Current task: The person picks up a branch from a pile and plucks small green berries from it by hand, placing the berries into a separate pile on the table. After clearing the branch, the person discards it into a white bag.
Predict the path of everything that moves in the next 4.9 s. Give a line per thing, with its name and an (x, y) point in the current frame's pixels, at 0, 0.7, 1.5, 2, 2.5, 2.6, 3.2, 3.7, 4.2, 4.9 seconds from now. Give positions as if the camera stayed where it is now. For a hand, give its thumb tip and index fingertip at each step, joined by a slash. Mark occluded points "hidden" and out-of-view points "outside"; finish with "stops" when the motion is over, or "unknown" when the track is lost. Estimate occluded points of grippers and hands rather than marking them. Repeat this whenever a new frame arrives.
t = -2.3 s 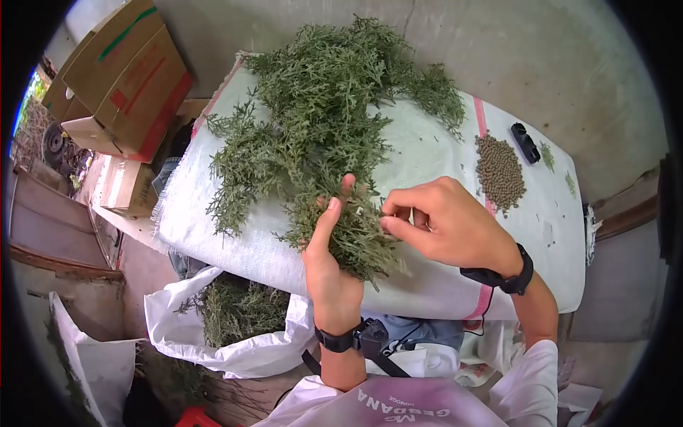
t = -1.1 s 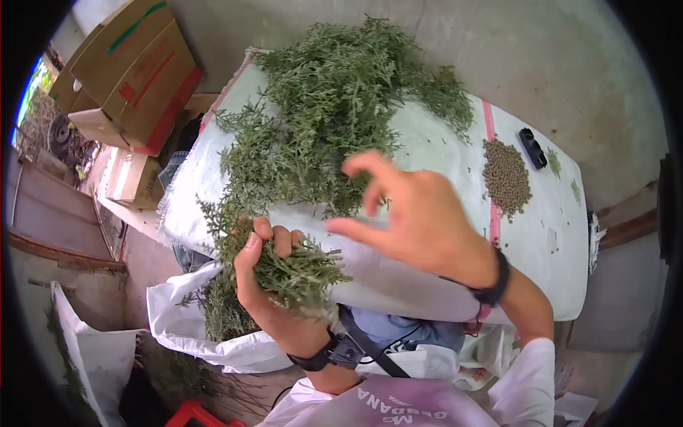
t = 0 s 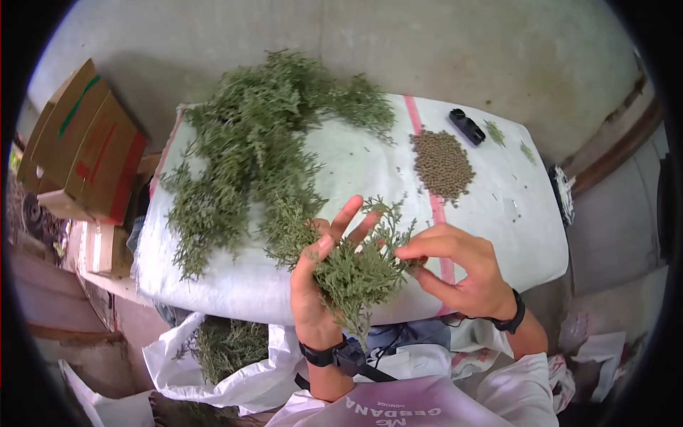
leafy green cypress branch bunch: (354, 272) (424, 269) (430, 259) (424, 271) (410, 278) (414, 279) (409, 284) (413, 289) (417, 291) (396, 275)
small green cypress sprig: hidden hidden (456, 255) (453, 265) (436, 281) (435, 281) (468, 291) hidden hidden hidden
left hand: (323, 239)/(333, 233) (417, 249)/(413, 241) (430, 256)/(423, 233) (433, 261)/(416, 238) (422, 260)/(416, 251) (426, 254)/(418, 249) (426, 273)/(419, 265) (432, 285)/(430, 275) (434, 284)/(431, 277) (411, 262)/(408, 259)
right hand: (416, 273)/(404, 249) (469, 288)/(458, 270) (467, 289)/(471, 261) (455, 291)/(462, 265) (450, 307)/(455, 287) (449, 309)/(454, 290) (474, 296)/(478, 269) (450, 276)/(455, 261) (442, 287)/(433, 276) (438, 240)/(440, 233)

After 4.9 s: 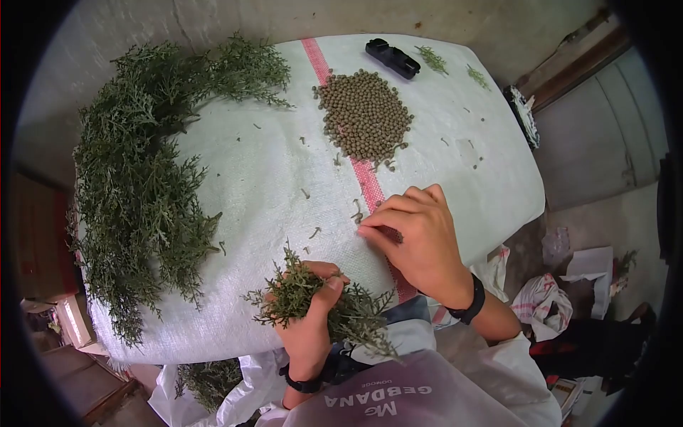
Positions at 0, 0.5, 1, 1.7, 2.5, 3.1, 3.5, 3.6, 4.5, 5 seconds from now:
leafy green cypress branch bunch: (320, 302) (328, 295) (337, 289) (341, 289) (338, 287) (339, 286) (339, 286) (337, 285) (321, 295) (320, 295)
small bunch of green sprigs: hidden hidden hidden hidden hidden hidden hidden (386, 257) (436, 284) (430, 293)
left hand: (335, 282)/(333, 274) (355, 280)/(347, 276) (364, 277)/(354, 271) (367, 277)/(356, 269) (366, 275)/(354, 264) (362, 270)/(352, 263) (358, 272)/(350, 262) (352, 269)/(342, 253) (350, 297)/(326, 264) (350, 283)/(340, 263)
right hand: (372, 231)/(374, 222) (374, 274)/(369, 260) (381, 265)/(373, 256) (376, 270)/(373, 256) (371, 269)/(368, 260) (371, 268)/(367, 258) (378, 262)/(374, 257) (400, 249)/(393, 243) (409, 297)/(408, 279) (405, 298)/(400, 286)

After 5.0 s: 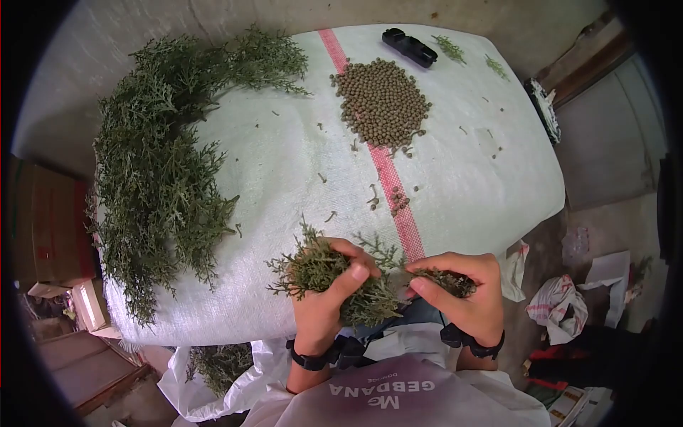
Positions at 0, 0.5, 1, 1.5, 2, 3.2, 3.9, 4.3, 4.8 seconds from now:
small bunch of green sprigs: (443, 281) (437, 287) (436, 301) (441, 276) (445, 247) (424, 258) (422, 259) (421, 261) (435, 248)
left hand: (361, 266)/(353, 246) (360, 266)/(354, 250) (349, 264)/(340, 252) (357, 272)/(349, 260) (365, 256)/(360, 248) (377, 272)/(365, 262) (372, 271)/(365, 262) (369, 271)/(366, 261) (369, 253)/(357, 240)
right hand: (417, 285)/(412, 272) (409, 288)/(404, 273) (413, 303)/(413, 275) (400, 211)/(382, 203) (391, 245)/(385, 231) (384, 264)/(380, 251) (380, 264)/(379, 251) (379, 266)/(380, 251) (398, 251)/(399, 243)

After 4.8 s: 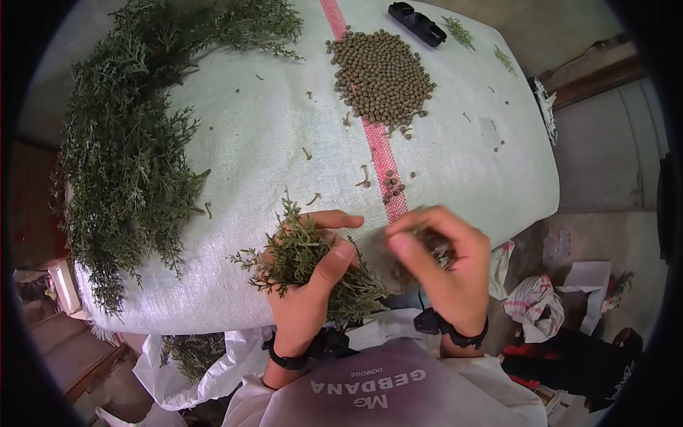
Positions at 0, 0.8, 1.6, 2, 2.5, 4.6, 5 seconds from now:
leafy green cypress branch bunch: (312, 267) (311, 275) (303, 280) (303, 290) (295, 282) (307, 274) (309, 273)
small bunch of green sprigs: (435, 248) (448, 262) (421, 304) (418, 302) (449, 237) (410, 265) (409, 265)
left hand: (359, 249)/(346, 231) (352, 267)/(333, 241) (318, 268)/(320, 242) (317, 277)/(319, 259) (315, 277)/(311, 266) (345, 265)/(333, 256) (344, 264)/(333, 254)
right hand: (393, 248)/(394, 237) (405, 257)/(409, 240) (380, 300)/(388, 291) (381, 304)/(383, 303) (404, 240)/(397, 224) (361, 256)/(363, 244) (357, 258)/(358, 244)

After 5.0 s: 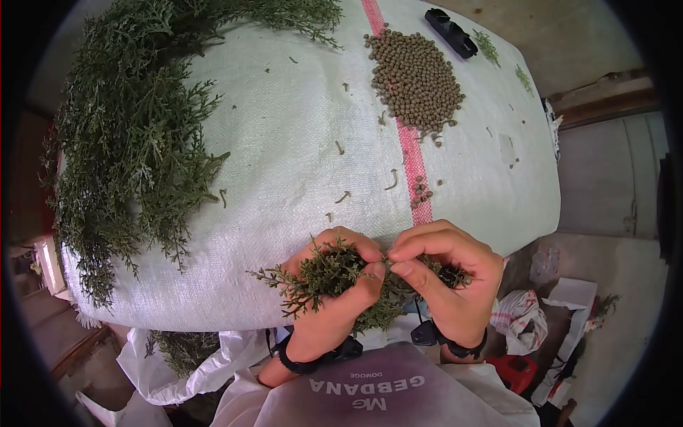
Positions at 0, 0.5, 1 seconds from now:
small bunch of green sprigs: (448, 274) (454, 268) (504, 251)
left hand: (379, 269)/(369, 258) (387, 263)/(379, 251) (368, 252)/(364, 211)
right hand: (396, 264)/(399, 250) (404, 262)/(411, 245) (457, 249)/(463, 238)

